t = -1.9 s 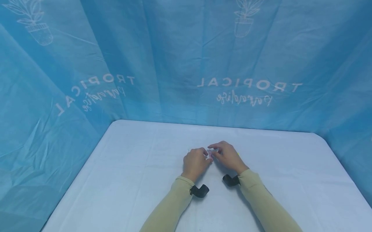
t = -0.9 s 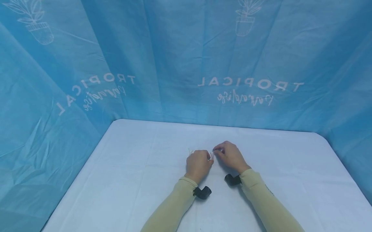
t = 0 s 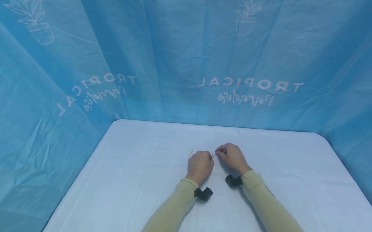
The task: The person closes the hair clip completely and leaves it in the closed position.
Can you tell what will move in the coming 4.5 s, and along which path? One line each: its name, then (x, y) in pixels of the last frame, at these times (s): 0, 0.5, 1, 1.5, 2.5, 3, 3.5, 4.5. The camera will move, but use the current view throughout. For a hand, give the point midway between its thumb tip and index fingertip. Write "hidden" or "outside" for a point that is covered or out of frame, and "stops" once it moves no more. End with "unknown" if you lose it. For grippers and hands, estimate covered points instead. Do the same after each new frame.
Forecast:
left hand: (212, 160) (212, 157) (210, 155) (210, 154) (208, 152) stops

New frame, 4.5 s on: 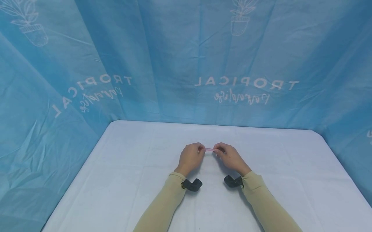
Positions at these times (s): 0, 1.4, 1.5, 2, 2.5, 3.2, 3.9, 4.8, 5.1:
pink snap hair clip: (209, 150) (210, 150) (210, 150) (210, 151) (210, 151) (210, 151) (212, 150) (215, 149) (218, 149)
left hand: (206, 150) (206, 151) (206, 151) (206, 152) (207, 152) (207, 151) (209, 151) (213, 151) (214, 151)

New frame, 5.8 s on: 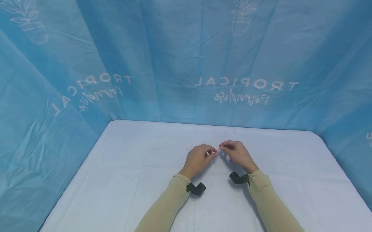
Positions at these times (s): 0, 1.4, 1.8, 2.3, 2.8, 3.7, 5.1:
pink snap hair clip: (219, 150) (223, 152) (224, 154) (225, 155) (224, 155) (225, 155) hidden
left hand: (217, 153) (223, 155) (225, 157) (225, 158) (225, 158) (223, 156) (196, 151)
right hand: (221, 147) (225, 148) (226, 150) (227, 152) (227, 152) (226, 149) (214, 149)

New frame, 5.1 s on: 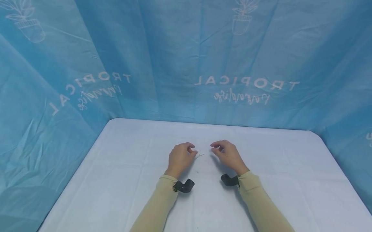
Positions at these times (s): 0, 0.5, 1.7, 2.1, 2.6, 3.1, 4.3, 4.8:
left hand: (196, 150) (195, 153) (196, 158) (197, 158) (197, 158) (197, 158) (194, 158) (194, 159)
right hand: (213, 148) (205, 149) (203, 151) (203, 152) (203, 152) (203, 152) (203, 155) (203, 156)

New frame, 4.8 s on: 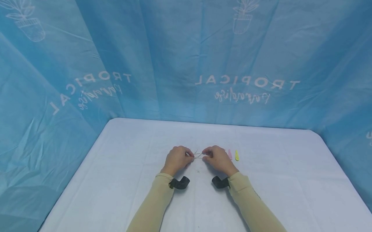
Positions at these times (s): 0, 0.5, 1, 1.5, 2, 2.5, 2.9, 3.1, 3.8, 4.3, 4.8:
pale yellow snap hair clip: (198, 158) (198, 159) (198, 158) (199, 154) (201, 152) (201, 153) (201, 153) stops
left hand: (194, 159) (195, 158) (194, 156) (196, 154) (197, 151) stops

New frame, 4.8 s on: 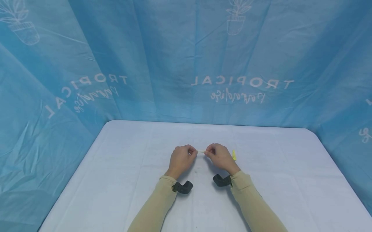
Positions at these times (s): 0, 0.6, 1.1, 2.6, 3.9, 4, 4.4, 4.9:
pale yellow snap hair clip: (201, 152) (201, 151) (201, 151) (209, 153) (216, 154) stops
left hand: (196, 152) (196, 152) (197, 153) (207, 156) (215, 158) stops
right hand: (207, 152) (207, 153) (207, 151) (213, 148) (218, 149) stops

